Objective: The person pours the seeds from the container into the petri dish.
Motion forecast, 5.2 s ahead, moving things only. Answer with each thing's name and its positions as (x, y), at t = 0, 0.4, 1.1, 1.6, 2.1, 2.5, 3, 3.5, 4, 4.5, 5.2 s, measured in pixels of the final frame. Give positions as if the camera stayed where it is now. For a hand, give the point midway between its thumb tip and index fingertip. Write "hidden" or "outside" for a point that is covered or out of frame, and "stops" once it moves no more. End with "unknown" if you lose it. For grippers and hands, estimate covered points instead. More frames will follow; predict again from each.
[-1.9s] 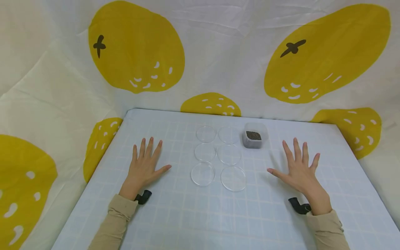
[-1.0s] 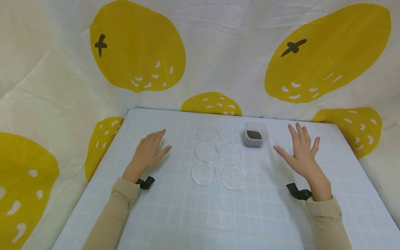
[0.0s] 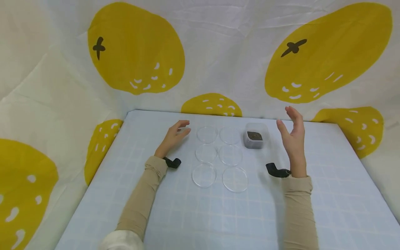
clear plastic seed container: (256, 137) (256, 137) (256, 135) (255, 135) (255, 133) (257, 126) (246, 113) (231, 117) (223, 122) (221, 123) (220, 125)
left hand: (188, 125) (198, 126) (201, 132) stops
right hand: (286, 113) (281, 115) (258, 132) (256, 134) (257, 132) (258, 123) (247, 112) (231, 115) (223, 121) (220, 121) (223, 124)

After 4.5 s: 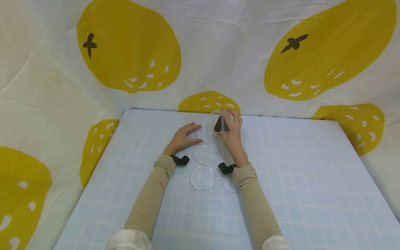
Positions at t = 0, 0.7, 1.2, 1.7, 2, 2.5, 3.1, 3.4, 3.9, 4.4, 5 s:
right hand: (218, 120) (221, 123) (220, 123) (219, 123) (219, 123) (219, 123) (222, 121) (223, 121) (223, 121) (219, 120) (228, 118)

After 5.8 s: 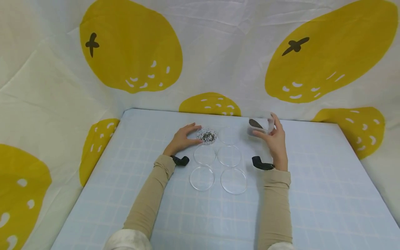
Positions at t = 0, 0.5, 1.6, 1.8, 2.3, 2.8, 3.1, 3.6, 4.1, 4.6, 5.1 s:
clear plastic seed container: (261, 125) (265, 132) stops
clear petri dish lid: (229, 136) (229, 136) (229, 136) (229, 136) (229, 136) (229, 136) (229, 136) (229, 135) (221, 128) (207, 132) (203, 134)
right hand: (262, 122) (270, 132) (276, 123) (272, 114) (236, 112) (238, 130) (239, 131) (238, 127) (229, 120) (211, 121) (198, 132)

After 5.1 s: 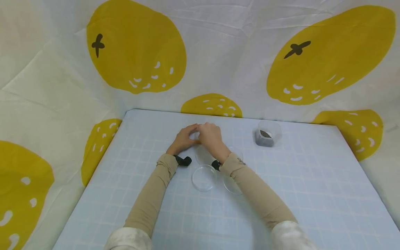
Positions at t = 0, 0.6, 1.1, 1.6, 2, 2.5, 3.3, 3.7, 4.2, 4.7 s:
left hand: (201, 134) (202, 135) (202, 135) (202, 134) (202, 134) (200, 133) (197, 145) (200, 152) (201, 154) (201, 155)
right hand: (200, 133) (202, 141) (205, 134) (207, 133) (207, 134) (210, 132) (259, 115) (287, 124) (273, 135) (269, 137)

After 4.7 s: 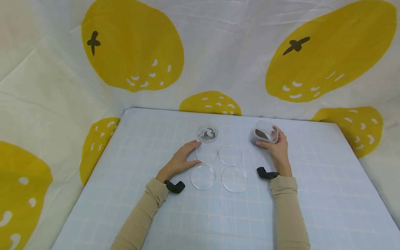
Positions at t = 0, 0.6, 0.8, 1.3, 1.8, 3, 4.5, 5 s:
clear plastic seed container: (265, 134) (267, 129) (265, 126) (245, 125) (232, 131) (220, 140) stops
right hand: (267, 135) (267, 130) (265, 127) (247, 125) (230, 130) (216, 136) (218, 137) (221, 135)

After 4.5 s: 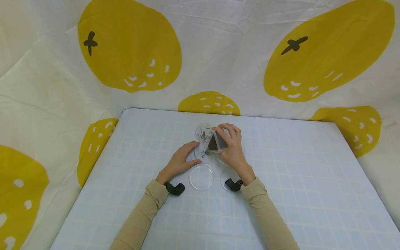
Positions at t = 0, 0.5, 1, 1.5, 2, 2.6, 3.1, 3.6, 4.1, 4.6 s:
clear plastic seed container: (217, 141) (220, 139) (221, 139) (221, 138) (221, 138) (222, 138) (222, 138) (223, 138) (228, 134) (248, 129)
right hand: (216, 137) (220, 135) (223, 134) (222, 134) (223, 135) (224, 134) (223, 135) (225, 135) (228, 133) (250, 128)

